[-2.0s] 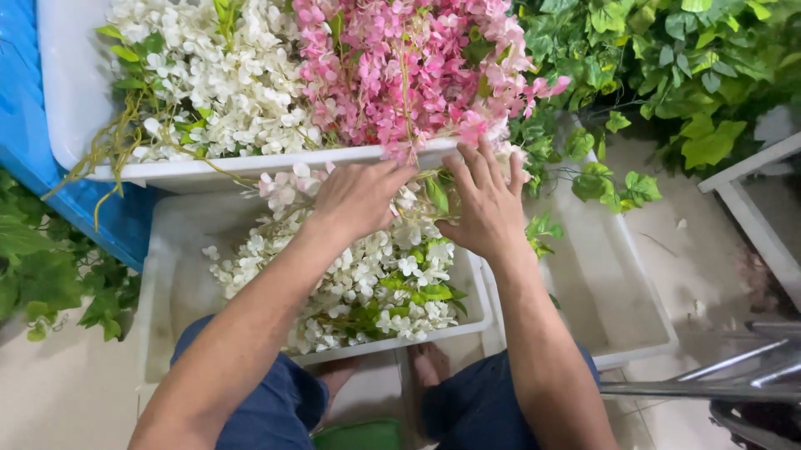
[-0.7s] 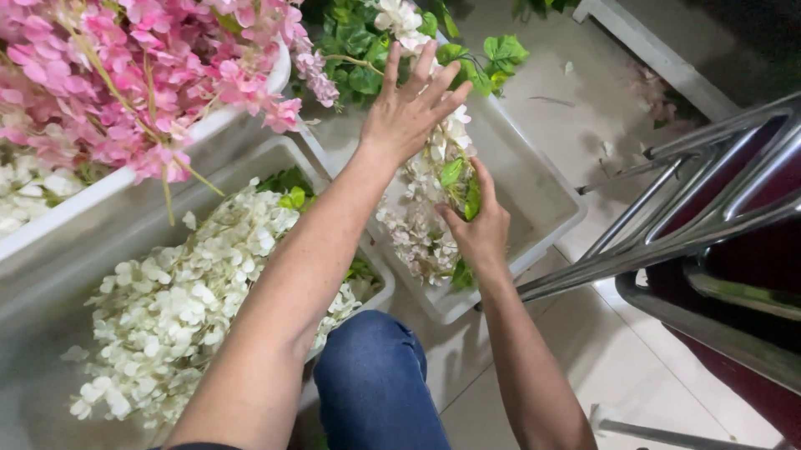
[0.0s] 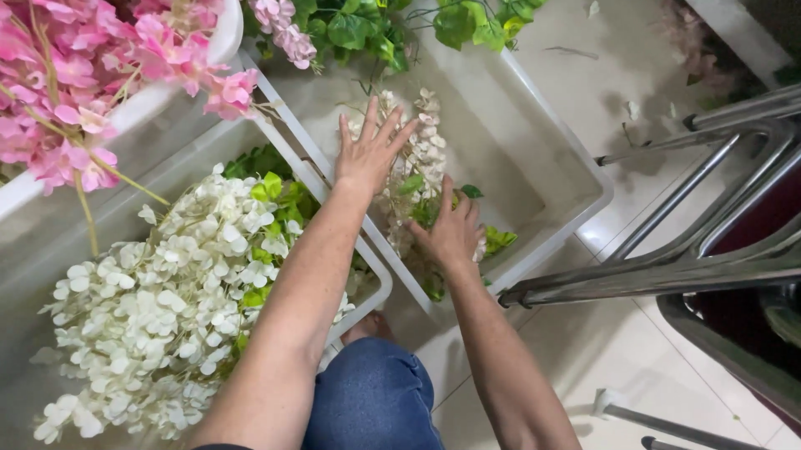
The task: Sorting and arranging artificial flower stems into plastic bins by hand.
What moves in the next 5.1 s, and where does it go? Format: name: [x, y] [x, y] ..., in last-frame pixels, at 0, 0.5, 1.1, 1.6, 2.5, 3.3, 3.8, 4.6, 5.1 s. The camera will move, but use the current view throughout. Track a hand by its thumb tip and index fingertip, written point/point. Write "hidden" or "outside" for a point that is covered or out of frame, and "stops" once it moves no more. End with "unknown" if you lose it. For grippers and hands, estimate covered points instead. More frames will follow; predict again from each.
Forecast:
pale blush-white flower stem: [413, 179] [417, 174] [367, 220] stops
bright pink flower stem: [44, 100] [44, 100] [44, 100] [44, 100] [44, 100] outside outside outside outside
left hand: [374, 165]/[414, 123] [400, 192]/[409, 158] [414, 171]/[409, 128] [383, 129]/[362, 56] [64, 164]/outside outside outside outside/[30, 348] outside
right hand: [408, 221]/[448, 177] [402, 226]/[427, 195] [396, 205]/[424, 155] [360, 187]/[398, 97] [106, 239]/[70, 146] [0, 306]/outside outside outside [7, 418]/[13, 346]

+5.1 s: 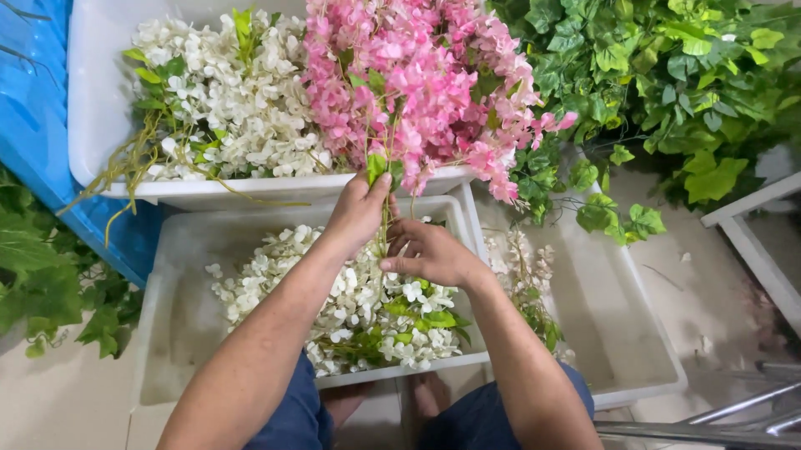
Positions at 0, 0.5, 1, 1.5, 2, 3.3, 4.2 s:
bright pink flower stem: [400, 106] [485, 148] [470, 152] [424, 155] [391, 149] [354, 141] [405, 182]
left hand: [388, 175]/[397, 200] [449, 244]/[411, 268] [411, 200]/[392, 242] [349, 163]/[355, 217] [287, 141]/[330, 181] [352, 171]/[350, 157] [420, 210]/[394, 213]
right hand: [382, 266]/[384, 240] [493, 167]/[476, 161] [466, 163]/[574, 151] [424, 227]/[456, 167] [409, 231]/[423, 192] [453, 182]/[460, 158] [436, 217]/[422, 212]

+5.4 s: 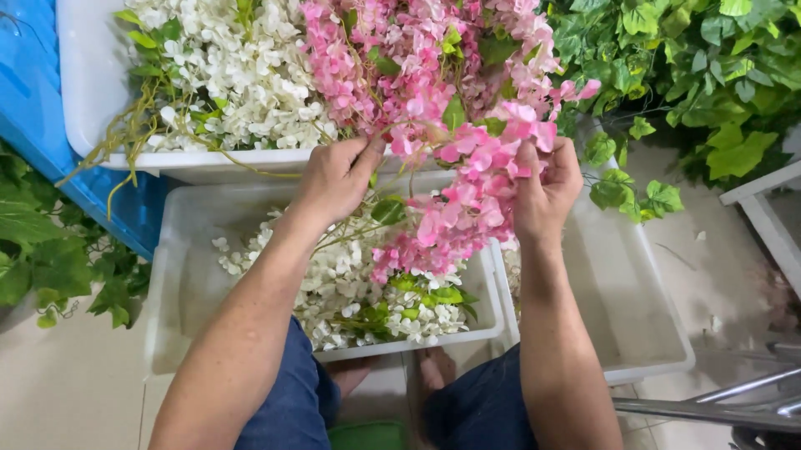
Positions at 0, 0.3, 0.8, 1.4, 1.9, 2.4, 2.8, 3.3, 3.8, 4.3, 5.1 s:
bright pink flower stem: [469, 181] [466, 180] [479, 201] [465, 232] [441, 230] [439, 204] [443, 203] [442, 171] [447, 150] [423, 152] [400, 148]
left hand: [383, 148]/[370, 181] [373, 143]/[354, 175] [388, 176]/[368, 204] [380, 159]/[380, 181] [320, 110]/[328, 129] [373, 151]/[370, 168] [402, 190]/[407, 184] [368, 152]/[379, 166] [362, 140]/[376, 160] [365, 136]/[370, 158] [409, 178]/[412, 172]
right hand: [529, 144]/[529, 148] [488, 179]/[509, 168] [548, 149]/[559, 132] [499, 154]/[514, 150] [483, 244]/[474, 226] [470, 205]/[476, 207] [464, 197]/[491, 156] [535, 171]/[546, 152] [540, 145]/[561, 137] [426, 279]/[404, 243] [402, 279]/[405, 257]

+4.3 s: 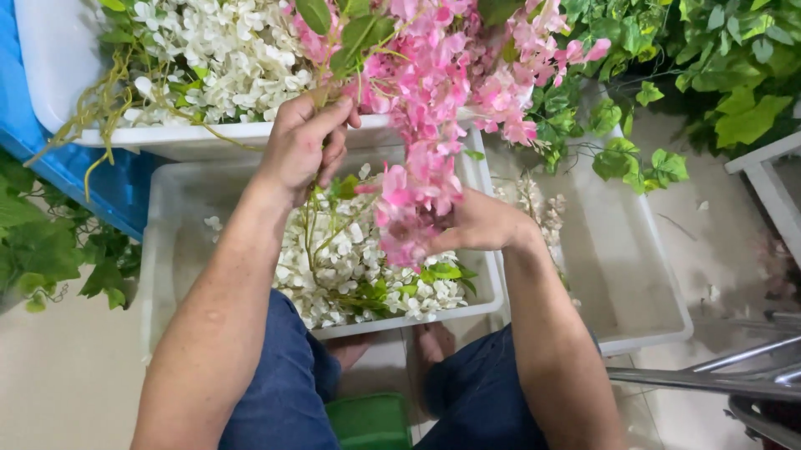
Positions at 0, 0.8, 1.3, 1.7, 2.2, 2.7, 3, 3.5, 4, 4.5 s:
bright pink flower stem: [413, 119] [388, 114] [386, 128] [421, 124] [439, 134] [455, 153] [463, 146] [456, 148] [469, 124] [468, 125]
left hand: [349, 102]/[355, 127] [398, 147]/[401, 141] [363, 131]/[363, 125] [398, 142]/[394, 129] [413, 173]/[397, 142] [414, 237]/[410, 158] [399, 207]/[395, 201] [395, 171]/[396, 175] [399, 143]/[399, 150] [454, 153]/[412, 94]
right hand: [418, 255]/[395, 218] [394, 256]/[398, 232] [433, 237]/[435, 198] [420, 236]/[411, 187] [401, 219]/[403, 206] [482, 142]/[491, 154] [484, 139]/[560, 99] [442, 210]/[439, 166] [482, 163]/[508, 102] [397, 182]/[400, 170]

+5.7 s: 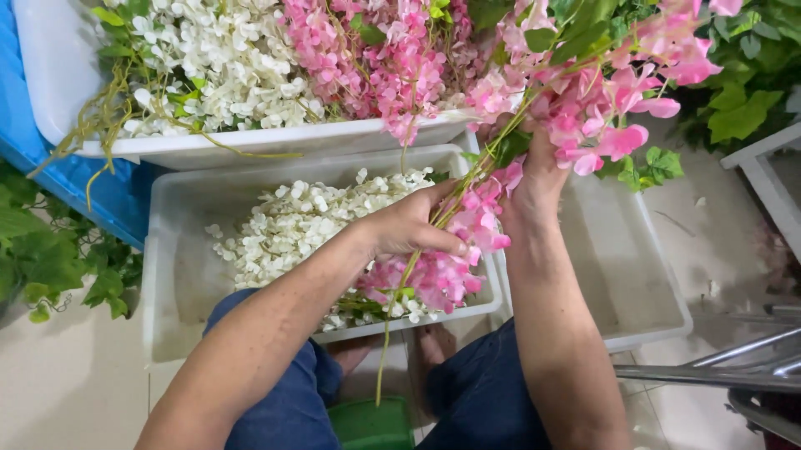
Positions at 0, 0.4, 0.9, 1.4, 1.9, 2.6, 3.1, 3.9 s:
bright pink flower stem: [519, 144] [484, 142] [438, 140] [409, 176] [436, 171] [582, 186] [649, 206] [549, 236]
left hand: [466, 250]/[480, 195] [446, 208]/[445, 151] [398, 194]/[407, 132] [367, 204]/[414, 133] [403, 147]/[431, 126] [550, 128]/[580, 126] [620, 150]/[678, 152] [526, 202]/[572, 198]
right hand: [533, 114]/[525, 120] [527, 115]/[528, 123] [422, 160]/[461, 99] [450, 178]/[471, 145] [476, 214]/[487, 186] [588, 246]/[613, 239] [625, 278]/[654, 263] [536, 279]/[562, 272]

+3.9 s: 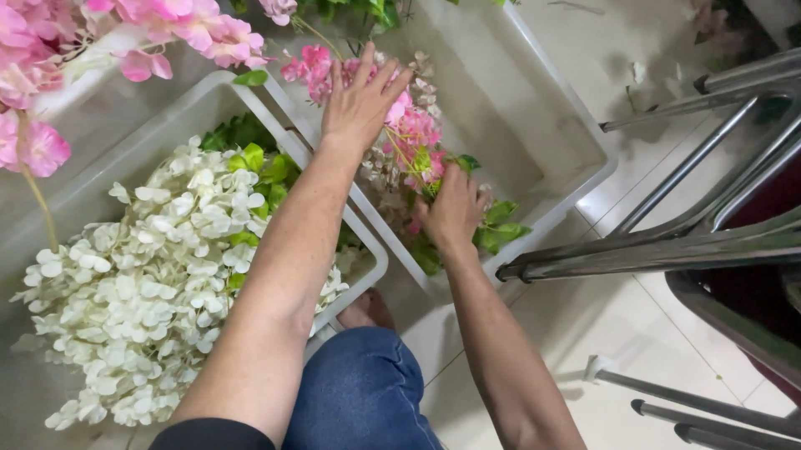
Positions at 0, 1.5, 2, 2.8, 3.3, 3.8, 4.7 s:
bright pink flower stem: [407, 138] [388, 215] outside stops
left hand: [352, 107]/[409, 68] [392, 175]/[407, 108] [382, 144]/[398, 32] [32, 201]/outside [36, 222]/outside [33, 244]/outside [19, 247]/outside
right hand: [418, 201]/[444, 176] [404, 204]/[445, 155] [407, 165]/[480, 67] [80, 173]/[97, 60] [173, 153]/[174, 77] [212, 87]/[211, 57] [133, 120]/[170, 29]

